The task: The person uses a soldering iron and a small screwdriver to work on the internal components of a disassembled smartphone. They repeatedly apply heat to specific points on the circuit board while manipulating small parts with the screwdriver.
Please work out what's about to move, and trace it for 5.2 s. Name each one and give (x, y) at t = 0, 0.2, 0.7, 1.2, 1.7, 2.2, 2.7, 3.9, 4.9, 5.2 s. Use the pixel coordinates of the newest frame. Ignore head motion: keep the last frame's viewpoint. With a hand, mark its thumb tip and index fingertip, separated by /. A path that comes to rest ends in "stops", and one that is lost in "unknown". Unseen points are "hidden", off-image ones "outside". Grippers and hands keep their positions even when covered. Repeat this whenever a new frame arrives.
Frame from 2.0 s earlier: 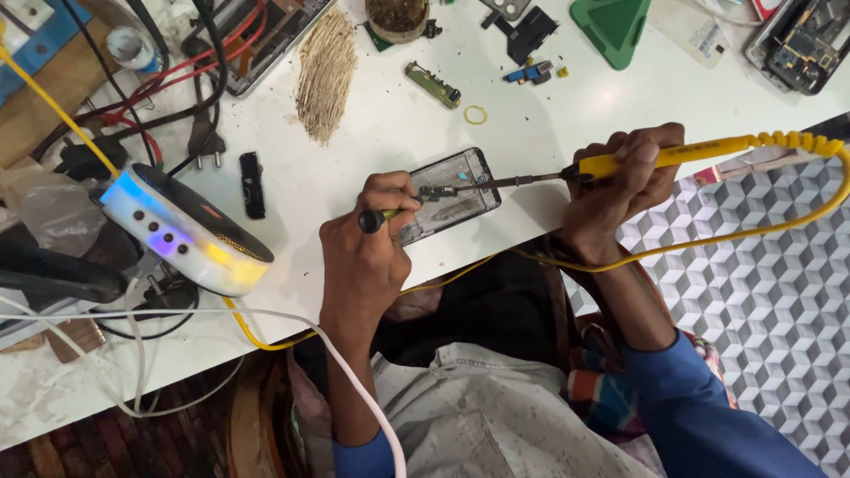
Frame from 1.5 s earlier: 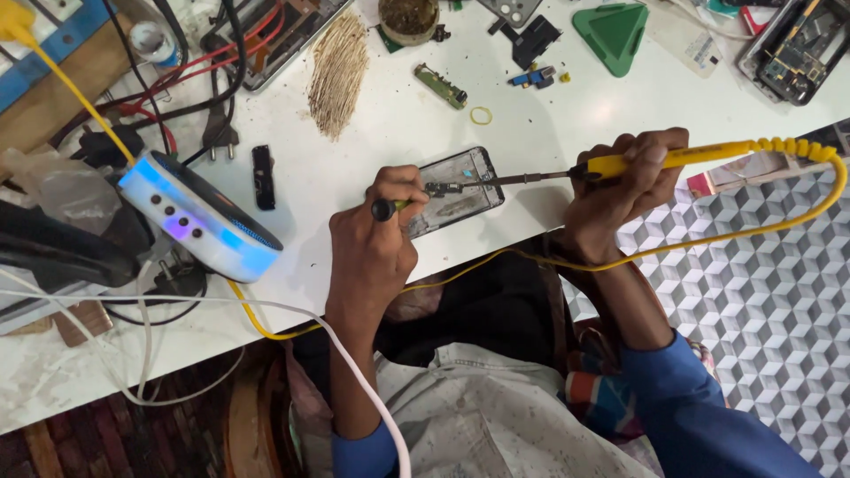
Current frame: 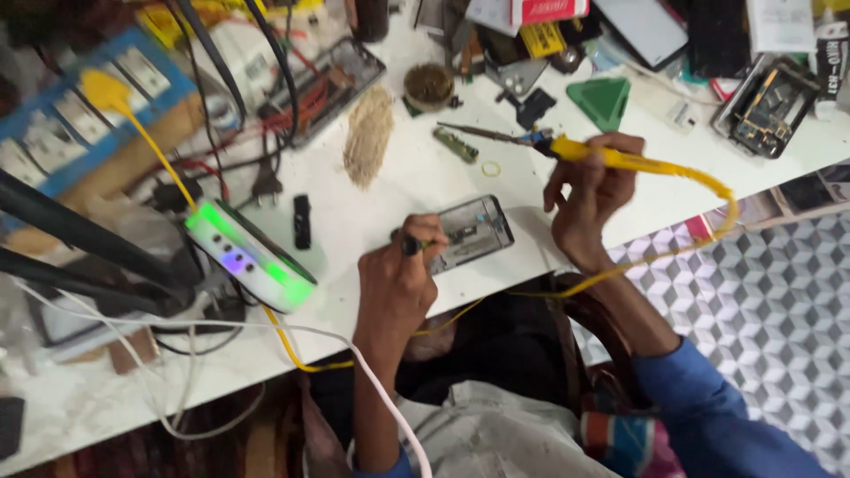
yellow soldering iron: (588, 154) (542, 100) (511, 103) (594, 104) (607, 225) (614, 227) (616, 223) (594, 222) (596, 220) (593, 238)
left hand: (428, 244)/(430, 238) (425, 243)/(427, 235) (418, 246)/(425, 234) (414, 246)/(424, 233) stops
right hand: (598, 153)/(595, 145) (543, 101)/(548, 89) (504, 108)/(507, 92) (602, 106)/(584, 90) (626, 211)/(604, 214) (642, 215)/(615, 215) (646, 212)/(616, 213) (617, 209)/(589, 216) (618, 208)/(592, 214) (608, 223)/(583, 227)

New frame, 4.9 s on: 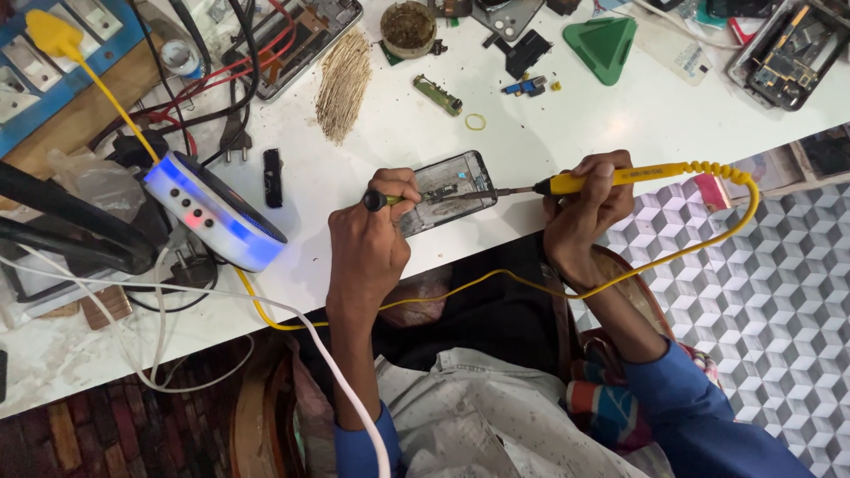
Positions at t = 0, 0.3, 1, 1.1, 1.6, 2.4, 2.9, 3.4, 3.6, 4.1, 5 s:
yellow soldering iron: (590, 179) (583, 197) (551, 195) (551, 199) (543, 226) (551, 210) (563, 207) (579, 53) (529, 33) (520, 41) (598, 167)
left hand: (388, 205)/(401, 190) (388, 205)/(401, 190) (409, 197)/(405, 195) (411, 197)/(404, 194) (413, 201)/(408, 198) (400, 199)/(402, 191) (394, 200)/(401, 189) (400, 197)/(399, 187) (402, 200)/(406, 190) (402, 208)/(405, 196) (389, 206)/(398, 188)
right hand: (612, 165)/(587, 173) (599, 181)/(574, 186) (522, 180)/(525, 182) (515, 185)/(525, 191) (510, 209)/(522, 207) (555, 190)/(525, 186) (544, 187)/(553, 204) (571, 56)/(571, 35) (523, 36)/(521, 15) (506, 46)/(506, 25) (621, 150)/(598, 161)

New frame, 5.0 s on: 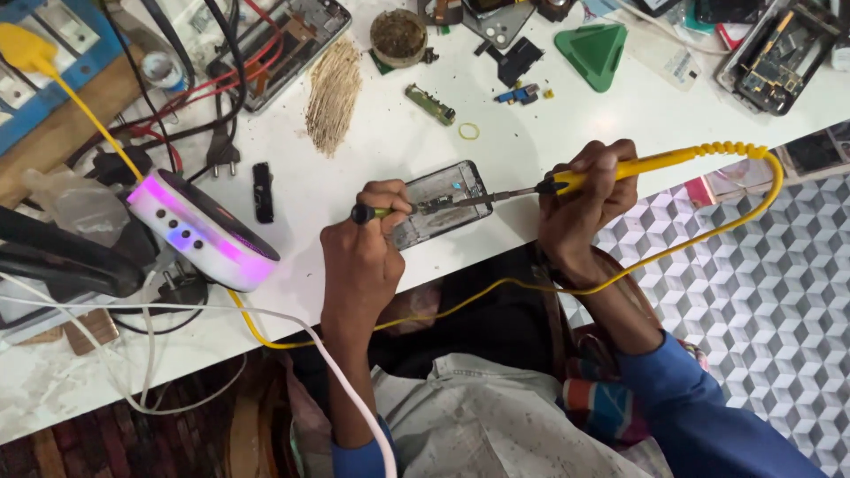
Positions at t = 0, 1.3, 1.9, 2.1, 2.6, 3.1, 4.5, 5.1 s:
yellow soldering iron: (592, 175) (577, 177) (570, 202) (571, 206) (547, 216) (532, 205) (605, 183) (604, 184)
small black and green screwdriver: (375, 212) (376, 212) (371, 214) (373, 217) (418, 180) (424, 176) (402, 204) (404, 204)
left hand: (383, 218)/(392, 200) (389, 211)/(392, 202) (382, 218)/(391, 200) (388, 216)/(394, 204) (422, 186)/(419, 184) (420, 190)/(425, 181) (394, 206)/(411, 196) (401, 204)/(415, 198)
right hand: (615, 158)/(591, 168) (595, 157)/(579, 164) (583, 192)/(572, 192) (582, 190)/(569, 194) (504, 181)/(524, 202) (478, 182)/(497, 195) (641, 162)/(604, 175) (633, 160)/(602, 179)

